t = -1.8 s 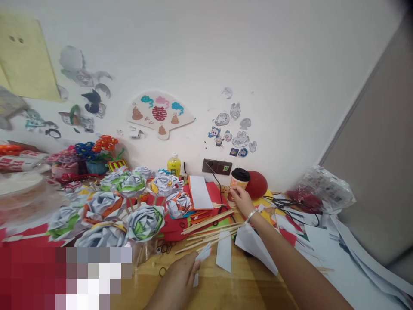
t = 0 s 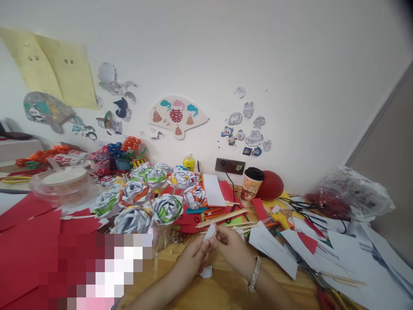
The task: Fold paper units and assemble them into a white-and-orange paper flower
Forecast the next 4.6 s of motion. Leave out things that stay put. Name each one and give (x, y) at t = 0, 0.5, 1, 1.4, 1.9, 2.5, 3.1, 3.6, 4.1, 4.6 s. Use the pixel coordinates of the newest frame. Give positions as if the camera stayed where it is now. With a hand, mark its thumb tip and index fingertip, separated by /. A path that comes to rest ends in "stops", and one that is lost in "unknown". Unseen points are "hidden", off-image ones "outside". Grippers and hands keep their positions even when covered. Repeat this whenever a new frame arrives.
white-and-orange folded paper flower: (208, 236) (210, 241) (211, 238) (208, 235) (206, 233) (207, 234) (208, 235) (224, 264) (219, 254) (214, 244)
thin dark rubber band: hidden hidden hidden hidden (210, 238) (211, 238) (210, 241) (220, 261) (217, 254) (214, 247)
left hand: (214, 239)/(213, 247) (216, 241)/(215, 257) (214, 236)/(215, 239) (209, 233)/(206, 242) (207, 231)/(203, 244) (208, 230)/(206, 243) (210, 232)/(205, 245) (225, 260)/(214, 279) (210, 246)/(213, 254) (216, 241)/(210, 255)
right hand: (209, 240)/(208, 239) (211, 237)/(212, 240) (213, 230)/(215, 234) (208, 239)/(205, 240) (210, 241)/(206, 239) (212, 242)/(209, 239) (210, 246)/(213, 253) (223, 260)/(227, 257) (211, 242)/(208, 248) (215, 248)/(213, 260)

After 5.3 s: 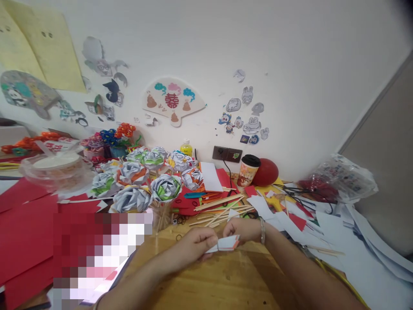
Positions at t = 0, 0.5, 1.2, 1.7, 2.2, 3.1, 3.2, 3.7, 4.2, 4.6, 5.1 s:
white-and-orange folded paper flower: (221, 245) (207, 239) (214, 228) (228, 260) (211, 236) (217, 230) (217, 232) (218, 228) (220, 228) (224, 238) (224, 242)
thin dark rubber band: (217, 245) (216, 239) (214, 232) (225, 259) (222, 249) (217, 232) (216, 233) (216, 229) (219, 230) (223, 238) (224, 242)
left hand: (221, 238)/(211, 252) (213, 231)/(214, 241) (215, 224)/(209, 238) (231, 253)/(218, 267) (216, 230)/(216, 239) (217, 226)/(211, 240) (216, 227)/(212, 240) (216, 224)/(214, 238) (220, 231)/(217, 245) (222, 239)/(220, 254) (221, 238)/(221, 257)
right hand: (223, 250)/(228, 251) (212, 226)/(213, 233) (220, 240)/(212, 247) (229, 254)/(230, 254) (218, 229)/(213, 230) (220, 237)/(228, 253) (219, 239)/(225, 245) (218, 230)/(220, 237) (221, 230)/(225, 241) (227, 243)/(218, 229) (227, 244)/(222, 239)

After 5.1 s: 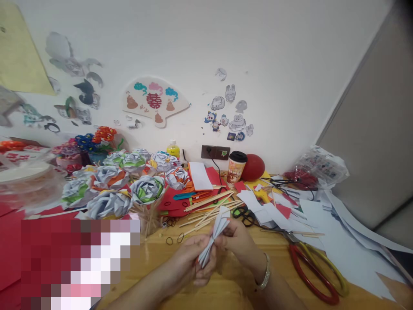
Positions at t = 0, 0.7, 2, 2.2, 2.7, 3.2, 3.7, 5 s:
white-and-orange folded paper flower: (212, 239) (211, 238) (213, 234) (210, 236) (209, 240) (211, 234) (211, 228) (212, 226)
thin dark rubber band: (212, 239) (211, 239) (210, 236) (210, 236) (209, 242) (211, 234) hidden (212, 226)
left hand: (210, 235)/(211, 254) (208, 241)/(204, 263) (217, 238)/(214, 250) (213, 239)/(212, 253) (207, 248)/(205, 264) (211, 238)/(210, 253) (214, 235)/(211, 251) (210, 234)/(214, 233)
right hand: (215, 240)/(211, 236) (216, 241)/(208, 239) (212, 229)/(219, 239) (215, 233)/(215, 241) (215, 239)/(202, 239) (213, 235)/(208, 229) (211, 231)/(212, 235) (219, 220)/(213, 220)

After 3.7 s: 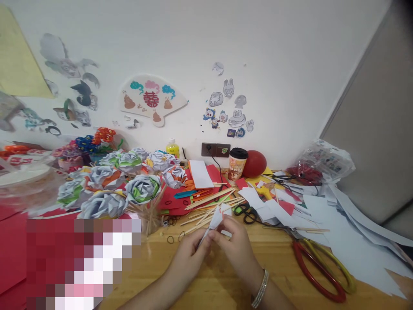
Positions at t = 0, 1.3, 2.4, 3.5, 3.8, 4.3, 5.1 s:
white-and-orange folded paper flower: (212, 226) (213, 224) (203, 223) (209, 233) (207, 236) (204, 235) (203, 238)
left hand: (215, 234)/(212, 250) (210, 233)/(215, 231) (207, 223)/(206, 209) (204, 248)/(209, 221) (204, 237)/(209, 233) (199, 231)/(205, 231) (204, 237)/(203, 240)
right hand: (211, 230)/(212, 233) (219, 218)/(213, 218) (200, 239)/(206, 219) (211, 240)/(210, 231) (210, 242)/(207, 234) (204, 253)/(204, 228) (207, 252)/(203, 235)

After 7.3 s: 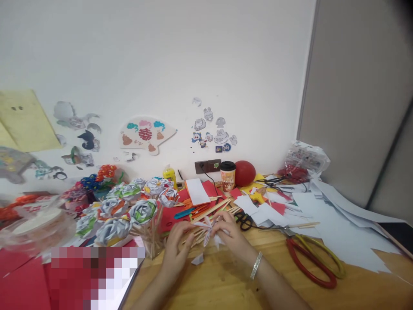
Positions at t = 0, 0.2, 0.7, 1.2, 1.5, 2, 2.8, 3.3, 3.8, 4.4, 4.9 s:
white-and-orange folded paper flower: (210, 231) (210, 245) (210, 239) (204, 241) (203, 244) (203, 243) (207, 259) (208, 260) (208, 255) (209, 257) (202, 258)
left hand: (196, 235)/(196, 229) (206, 245)/(206, 232) (203, 244)/(205, 237) (200, 236)/(199, 228) (201, 240)/(202, 229) (204, 242)/(202, 242) (208, 247)/(205, 252) (210, 257)/(204, 252) (208, 249)/(205, 254) (206, 251)/(204, 257) (207, 242)/(202, 244)
right hand: (215, 229)/(209, 236) (215, 235)/(209, 241) (218, 240)/(211, 236) (209, 242)/(205, 238) (211, 240)/(206, 234) (205, 239)/(207, 241) (206, 249)/(209, 246) (208, 254)/(208, 249) (208, 246)/(208, 248) (209, 251)/(205, 251) (206, 252)/(199, 252)

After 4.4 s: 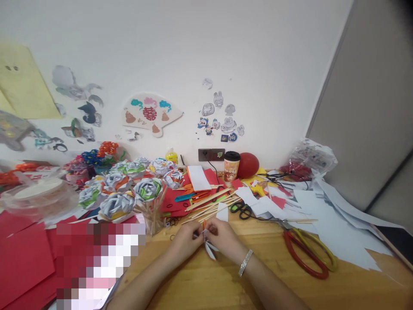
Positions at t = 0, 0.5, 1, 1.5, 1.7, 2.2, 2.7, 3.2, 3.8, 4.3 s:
white-and-orange folded paper flower: (206, 239) (201, 240) (198, 239) (199, 238) (198, 244) (204, 235) (201, 231) stops
left hand: (205, 233)/(203, 239) (206, 225)/(200, 227) (202, 222)/(195, 226) (201, 223)/(197, 226) (202, 225)/(198, 222) (203, 222)/(201, 223) (200, 222)/(201, 218) stops
right hand: (207, 234)/(204, 234) (204, 235)/(198, 234) (202, 238)/(200, 241) (202, 244)/(195, 232) (205, 234)/(199, 219) (208, 221)/(209, 225) (201, 235)/(201, 218) (209, 229)/(203, 220) (208, 226)/(204, 230) (210, 227)/(202, 227)

